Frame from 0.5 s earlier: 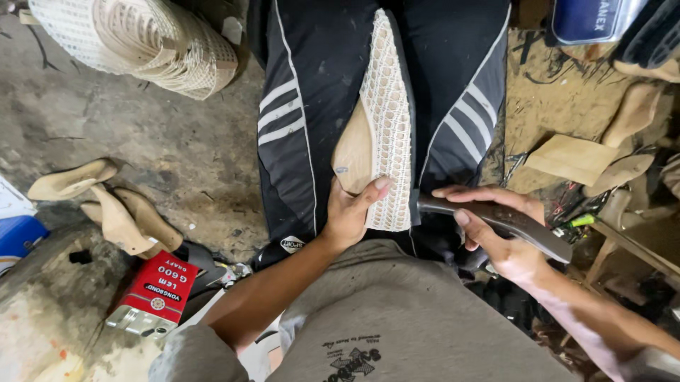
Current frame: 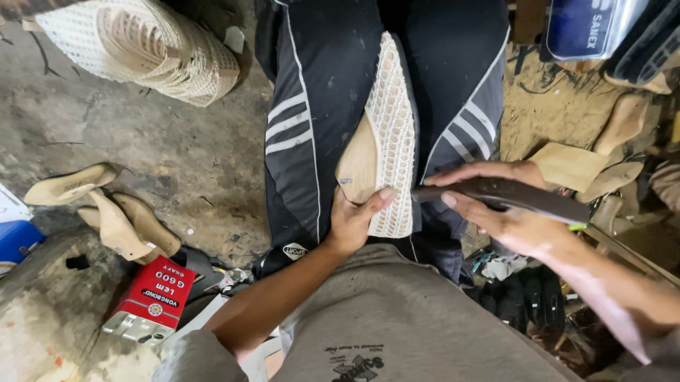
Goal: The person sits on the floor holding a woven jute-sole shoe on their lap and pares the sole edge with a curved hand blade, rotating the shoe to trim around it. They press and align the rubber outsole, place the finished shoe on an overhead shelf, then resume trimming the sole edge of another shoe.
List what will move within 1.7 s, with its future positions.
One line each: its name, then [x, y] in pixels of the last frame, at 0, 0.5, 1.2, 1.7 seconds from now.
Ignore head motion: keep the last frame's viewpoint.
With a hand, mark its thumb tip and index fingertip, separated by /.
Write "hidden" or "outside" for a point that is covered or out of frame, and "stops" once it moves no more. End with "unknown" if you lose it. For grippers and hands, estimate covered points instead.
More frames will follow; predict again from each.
white woven shoe on wooden last: [384, 151] [384, 154] [383, 151] [376, 169]
curved metal hand tool: [504, 192] [488, 190] [506, 160] [487, 188]
right hand: [452, 204]/[444, 187] [468, 184]/[452, 172] [454, 158]/[447, 138] [466, 181]/[447, 168]

